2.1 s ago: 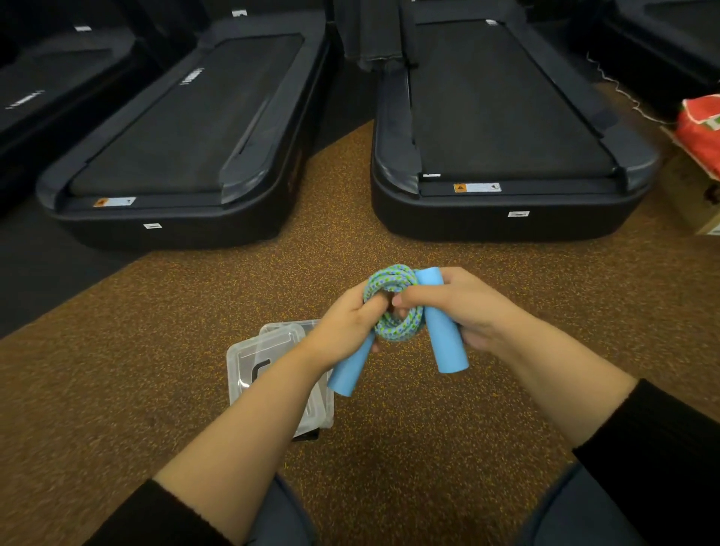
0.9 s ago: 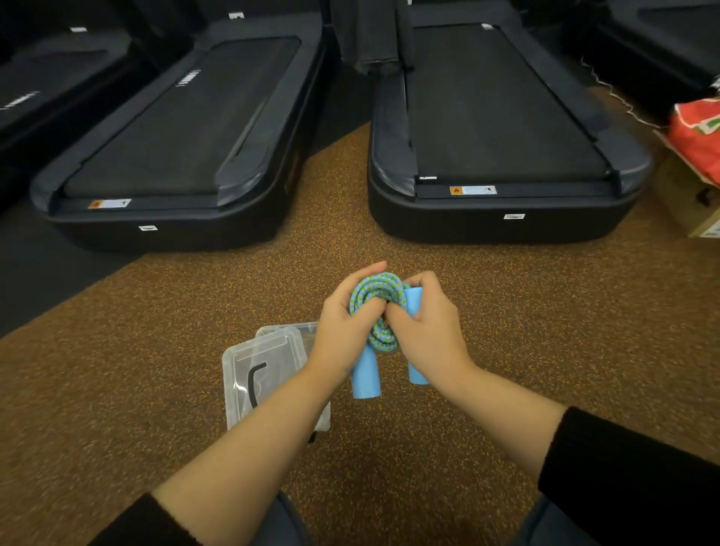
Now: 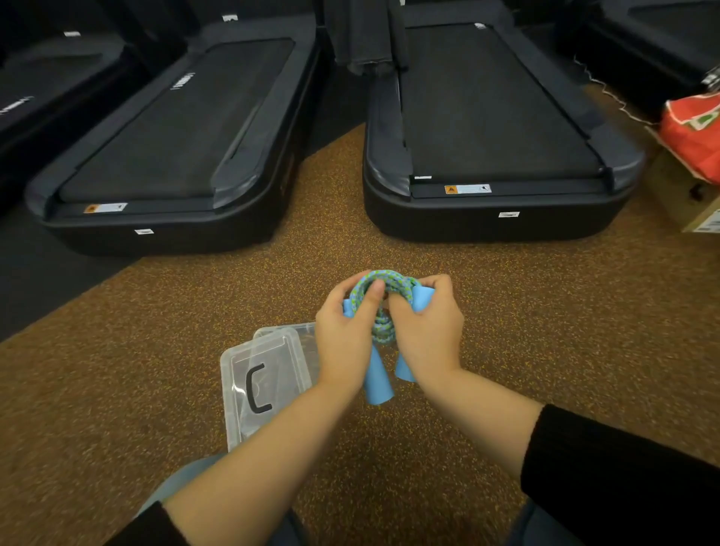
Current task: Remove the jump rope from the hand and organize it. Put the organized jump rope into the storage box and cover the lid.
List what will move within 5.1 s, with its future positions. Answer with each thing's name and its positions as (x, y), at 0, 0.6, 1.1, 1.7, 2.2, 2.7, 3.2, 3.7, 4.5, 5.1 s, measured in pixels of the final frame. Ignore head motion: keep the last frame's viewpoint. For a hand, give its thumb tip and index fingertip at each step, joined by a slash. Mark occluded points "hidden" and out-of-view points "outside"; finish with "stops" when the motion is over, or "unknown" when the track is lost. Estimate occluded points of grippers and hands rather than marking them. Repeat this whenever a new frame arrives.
jump rope with blue handles: (385, 320) (381, 313) (379, 316) (381, 327) (374, 331) (367, 330) (367, 342) (369, 344) (374, 341) (383, 324)
clear lid with black handle: (266, 385) (266, 385) (266, 385) (266, 385) (266, 385) (266, 385) (266, 385) (266, 385) (265, 387) (282, 382)
left hand: (380, 284)/(372, 273) (378, 287)/(379, 277) (367, 271)/(366, 270) (393, 278)/(386, 277) (366, 282)/(373, 273) (378, 296)/(384, 283) (376, 300)/(387, 286) (301, 318)/(306, 329) (251, 385)/(246, 393) (268, 383)/(278, 375)
right hand: (393, 292)/(415, 288) (385, 297)/(394, 280) (364, 298)/(367, 298) (383, 297)/(388, 295) (369, 295)/(371, 302) (355, 327)/(346, 312) (344, 351)/(346, 330) (348, 349)/(351, 335) (357, 351)/(358, 337) (367, 332)/(370, 320)

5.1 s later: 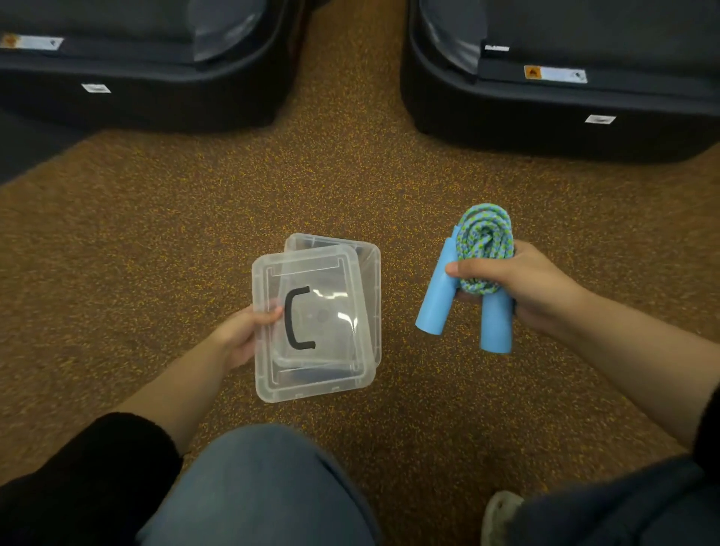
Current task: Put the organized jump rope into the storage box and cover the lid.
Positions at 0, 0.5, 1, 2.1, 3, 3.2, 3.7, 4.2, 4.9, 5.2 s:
jump rope with blue handles: (479, 266) (551, 265) (591, 292) (415, 326) (401, 323) (406, 326) (431, 322) stops
clear lid with black handle: (313, 323) (405, 291) (434, 353) (342, 312) (347, 296) (360, 301) (419, 299) (441, 325) (429, 320) (429, 319)
clear plastic storage box: (335, 303) (412, 268) (434, 330) (419, 335) stops
left hand: (285, 314)/(297, 304) (359, 280)/(358, 267) (386, 344)/(390, 331) (302, 283)/(309, 283) (303, 275)/(309, 279) (316, 278)/(322, 282) (349, 267)/(353, 269) (376, 299)/(372, 303) (372, 304)/(363, 304) (376, 306)/(366, 315)
right hand: (446, 271)/(446, 254) (513, 266)/(512, 248) (552, 294)/(554, 276) (397, 330)/(406, 323) (384, 322)/(421, 304) (397, 306)/(421, 294) (447, 260)/(429, 264) (464, 297)/(474, 285) (458, 301)/(463, 286) (456, 310)/(465, 287)

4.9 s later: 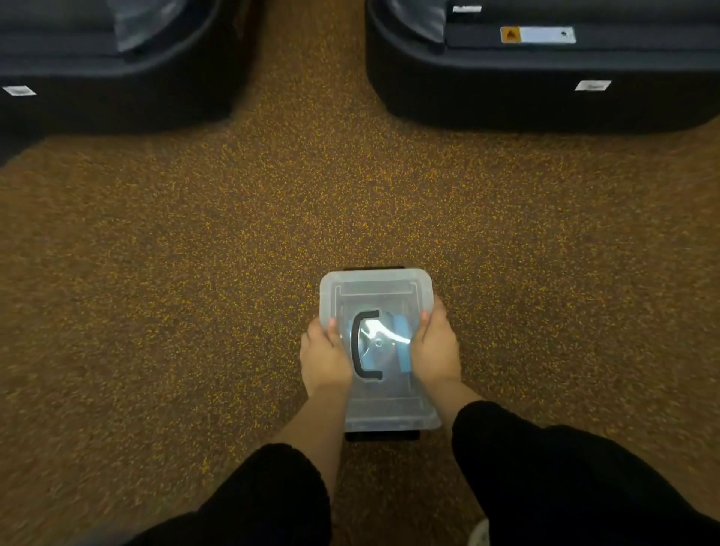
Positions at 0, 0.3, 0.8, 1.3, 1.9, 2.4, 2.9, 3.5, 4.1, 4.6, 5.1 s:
clear lid with black handle: (378, 348) (377, 350) (379, 354) (380, 354) (389, 366) (381, 341) (381, 339) (381, 337) (384, 337) (383, 331) (371, 230)
clear plastic storage box: (379, 355) (379, 355) (379, 355) (381, 357) (389, 372) (381, 347) (381, 342) (381, 341) (385, 343) (385, 337) (370, 248)
left hand: (327, 322)/(320, 320) (329, 325)/(323, 334) (329, 325)/(327, 334) (312, 338)/(320, 358) (301, 316)/(296, 338) (322, 328)/(305, 345) (313, 322)/(302, 339) (314, 320)/(301, 335) (314, 321)/(295, 332) (311, 314)/(291, 328) (300, 219)/(285, 218)
right hand: (426, 313)/(434, 294) (424, 324)/(435, 296) (359, 261)/(370, 246) (347, 289)/(382, 277) (435, 308)/(454, 339) (447, 301)/(457, 321) (447, 304)/(461, 320) (446, 303)/(461, 318) (443, 303)/(460, 316) (438, 298)/(451, 307) (431, 209)/(449, 215)

